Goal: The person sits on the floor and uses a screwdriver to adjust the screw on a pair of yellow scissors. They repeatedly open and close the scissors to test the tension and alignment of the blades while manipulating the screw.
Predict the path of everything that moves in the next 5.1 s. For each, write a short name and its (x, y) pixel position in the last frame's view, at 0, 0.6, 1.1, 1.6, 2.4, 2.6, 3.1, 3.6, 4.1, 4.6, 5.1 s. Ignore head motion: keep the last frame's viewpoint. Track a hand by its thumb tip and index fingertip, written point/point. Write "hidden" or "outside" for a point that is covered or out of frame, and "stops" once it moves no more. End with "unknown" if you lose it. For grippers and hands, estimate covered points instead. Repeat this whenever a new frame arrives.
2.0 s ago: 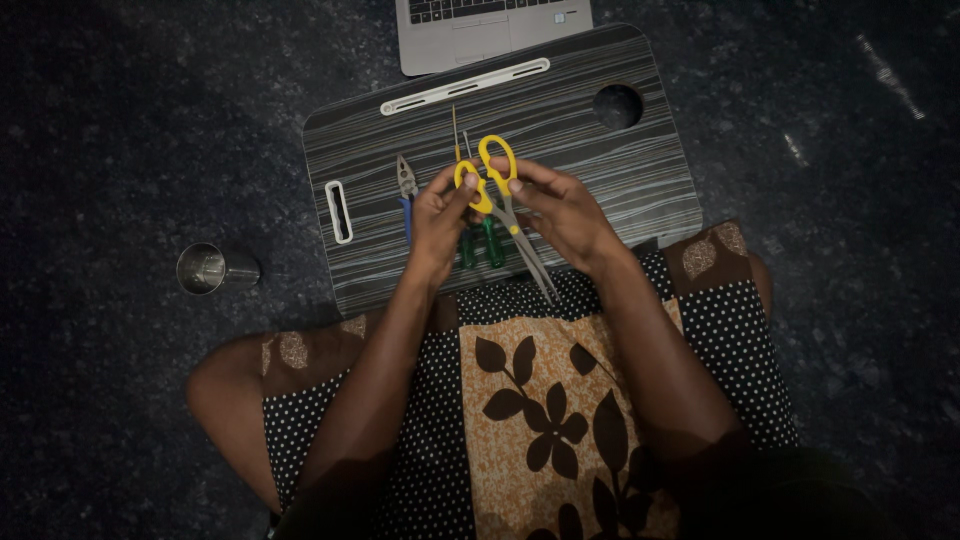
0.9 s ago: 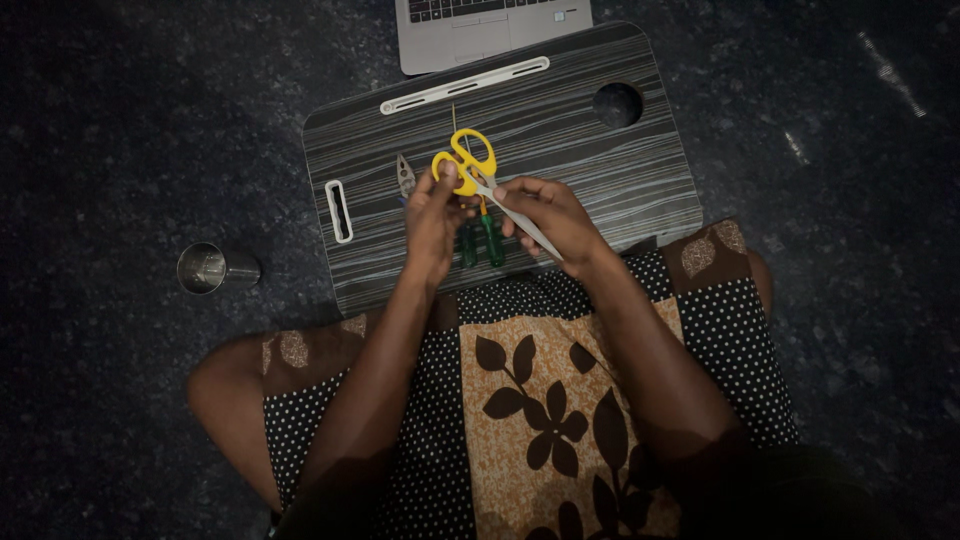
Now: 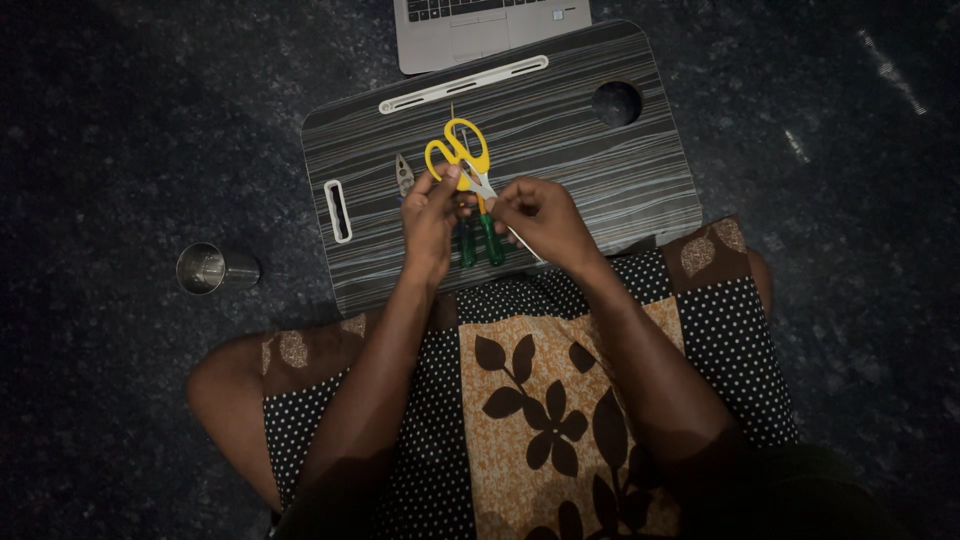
yellow-handled scissors: (482, 189) (488, 223) (494, 173) (489, 172) (480, 189) (491, 227) (491, 247) (506, 198) (511, 199) (507, 160) (466, 155)
left hand: (455, 172)/(463, 169) (477, 182)/(485, 189) (439, 165)/(438, 163) (411, 160)/(429, 170) (411, 162)/(426, 167) (447, 167)/(457, 172) (485, 185)/(491, 189) (495, 212)/(493, 186) (500, 215)/(501, 188) (459, 174)/(448, 154) (463, 171)/(475, 165)
right hand: (493, 206)/(495, 212) (515, 176)/(513, 191) (563, 151)/(555, 158) (566, 142)/(553, 165) (554, 147)/(552, 178) (539, 158)/(545, 190) (517, 177)/(526, 209) (546, 157)/(546, 187) (550, 155)/(550, 187) (583, 140)/(567, 169) (497, 205)/(485, 199)

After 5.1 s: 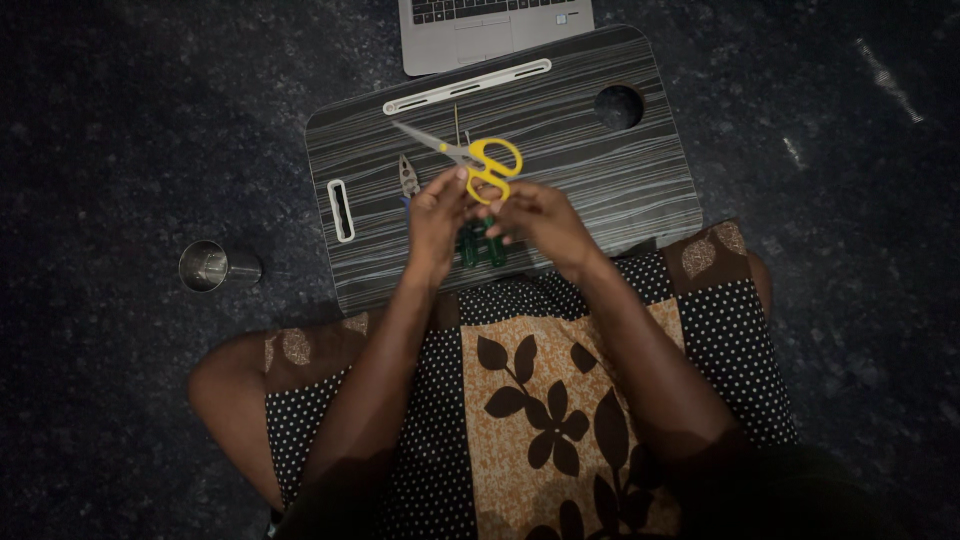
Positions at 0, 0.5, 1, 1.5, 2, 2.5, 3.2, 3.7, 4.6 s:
yellow-handled scissors: (465, 156) (492, 161) (496, 163) (497, 162) (514, 158) (533, 162) (498, 157) (502, 156) (522, 127)
left hand: (462, 172)/(474, 166) (477, 181)/(488, 175) (483, 180)/(490, 173) (486, 181)/(493, 174) (510, 181)/(510, 166) (530, 174)/(529, 167) (501, 194)/(497, 197) (502, 199)/(495, 199) (502, 208)/(496, 187)
right hand: (496, 206)/(484, 200) (508, 188)/(510, 203) (504, 190)/(504, 206) (502, 192)/(505, 204) (511, 184)/(516, 195) (535, 175)/(536, 197) (512, 175)/(515, 188) (515, 195)/(515, 188) (503, 189)/(503, 168)

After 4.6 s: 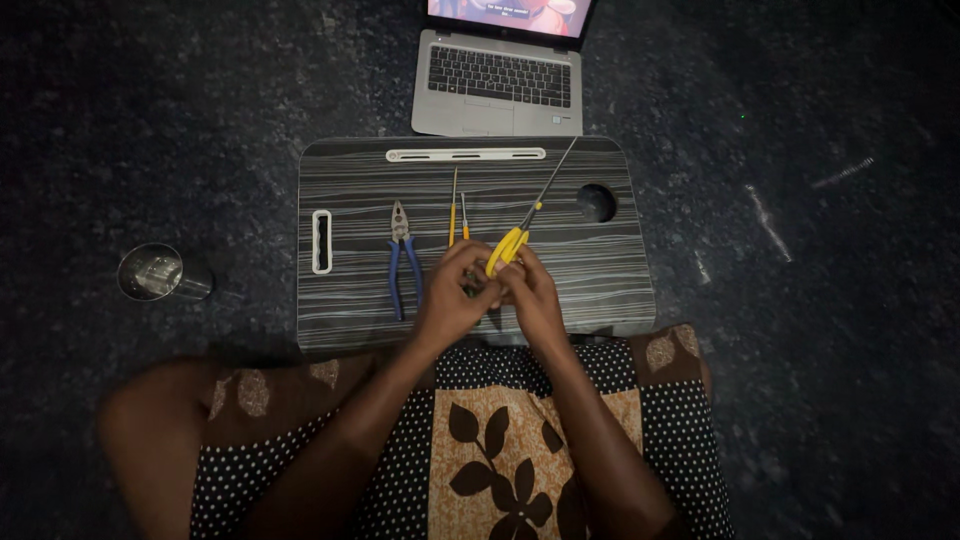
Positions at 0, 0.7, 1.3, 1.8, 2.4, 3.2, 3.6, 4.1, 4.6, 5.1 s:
yellow-handled scissors: (531, 216) (543, 217) (543, 217) (546, 214) (555, 213) (541, 208) stops
left hand: (503, 283)/(500, 263) (509, 274)/(512, 257) (512, 270)/(512, 253) (513, 269)/(513, 247) (501, 252)/(504, 243) (510, 257)/(510, 243) stops
right hand: (502, 265)/(499, 244) (514, 262)/(506, 251) (516, 258)/(508, 253) (517, 257)/(511, 247) (538, 255)/(524, 236) (518, 258)/(509, 234) (516, 258)/(510, 233) (515, 259)/(508, 235) (514, 259)/(507, 235) (523, 253)/(508, 234)

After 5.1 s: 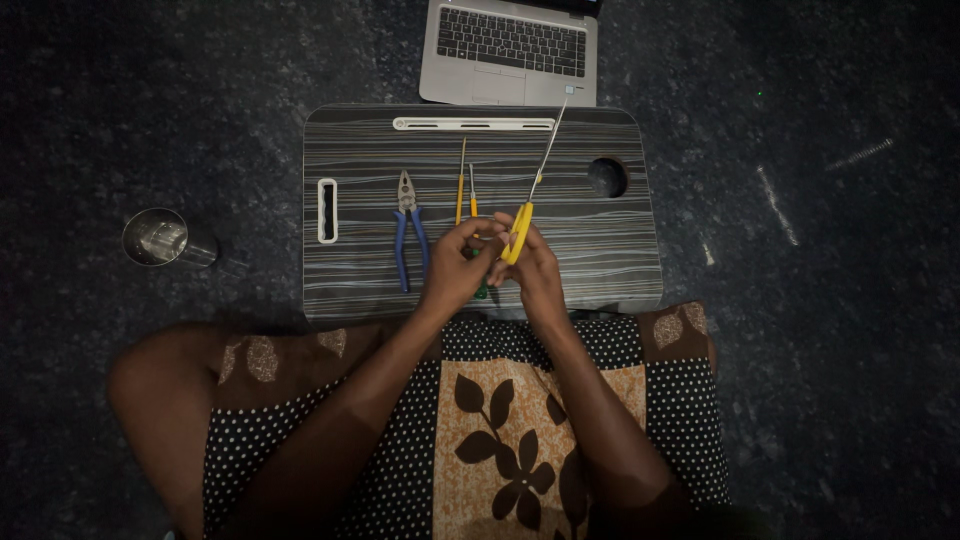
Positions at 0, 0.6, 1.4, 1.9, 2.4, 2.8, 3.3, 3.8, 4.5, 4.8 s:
yellow-handled scissors: (533, 191) (528, 191) (490, 179) (511, 188) (527, 185) (563, 193) (533, 207) (568, 200) (549, 197) (547, 197)
left hand: (502, 241)/(502, 229) (504, 244)/(501, 230) (473, 224)/(469, 216) (474, 224)/(470, 212) (470, 223)/(466, 199) (470, 222)/(465, 203) (471, 224)/(468, 206) (457, 221)/(464, 207) stops
right hand: (514, 237)/(498, 217) (519, 237)/(493, 217) (515, 235)/(505, 232) (501, 249)/(493, 247) (506, 243)/(498, 230) (535, 227)/(534, 197) (478, 265)/(508, 200) (496, 256)/(537, 193) (490, 255)/(528, 192) (485, 257)/(520, 196)

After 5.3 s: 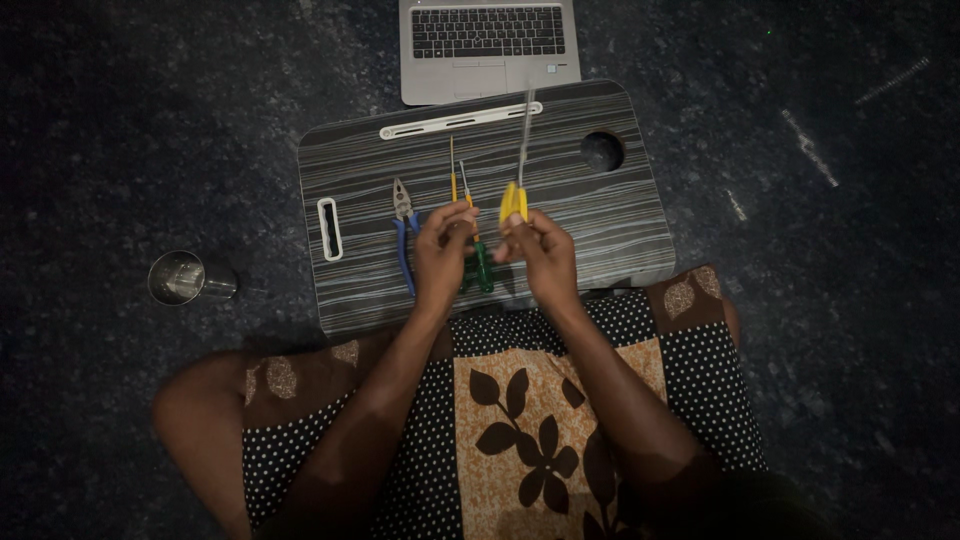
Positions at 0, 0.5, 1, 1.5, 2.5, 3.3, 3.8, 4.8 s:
yellow-handled scissors: (521, 175) (488, 186) (494, 182) (496, 178) (495, 185) (518, 187) (505, 191) (484, 203)
left hand: (467, 219)/(468, 205) (476, 220)/(485, 211) (481, 222)/(483, 208) (479, 218)/(484, 206) (478, 222)/(479, 206) (482, 217)/(494, 215) (473, 215)/(479, 204) (482, 218)/(486, 208)
right hand: (514, 217)/(500, 226) (523, 214)/(509, 242) (521, 213)/(516, 219) (533, 209)/(512, 225) (503, 236)/(508, 217) (489, 241)/(499, 219) (482, 244)/(489, 216) (474, 275)/(472, 231)

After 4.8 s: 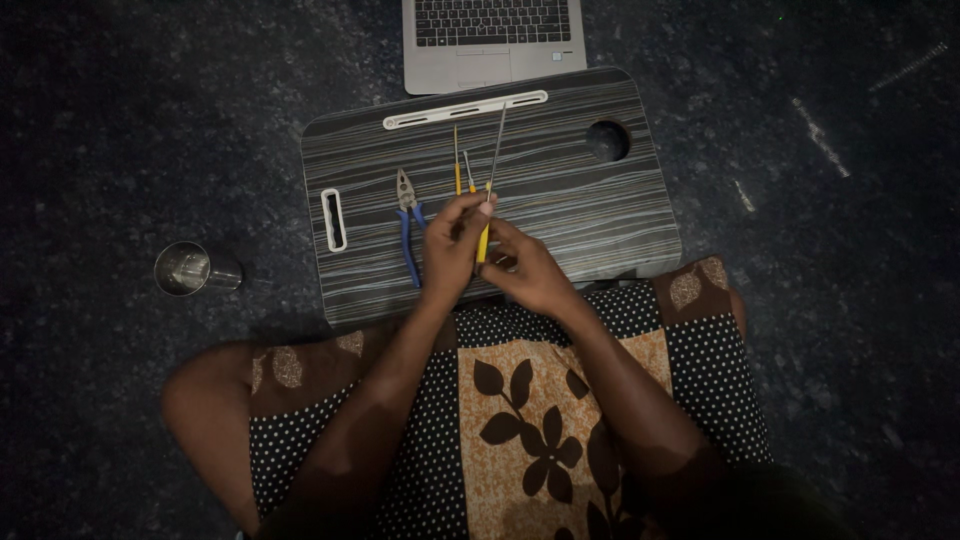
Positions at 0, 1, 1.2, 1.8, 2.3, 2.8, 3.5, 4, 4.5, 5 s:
right hand: (480, 268)/(478, 223) (476, 252)/(481, 227) (476, 253)/(481, 228) (496, 230)/(497, 224) (501, 230)/(503, 221) (490, 244)/(499, 221) (487, 244)/(497, 222) (492, 245)/(494, 234) (494, 238)/(479, 245) (492, 234)/(493, 228)

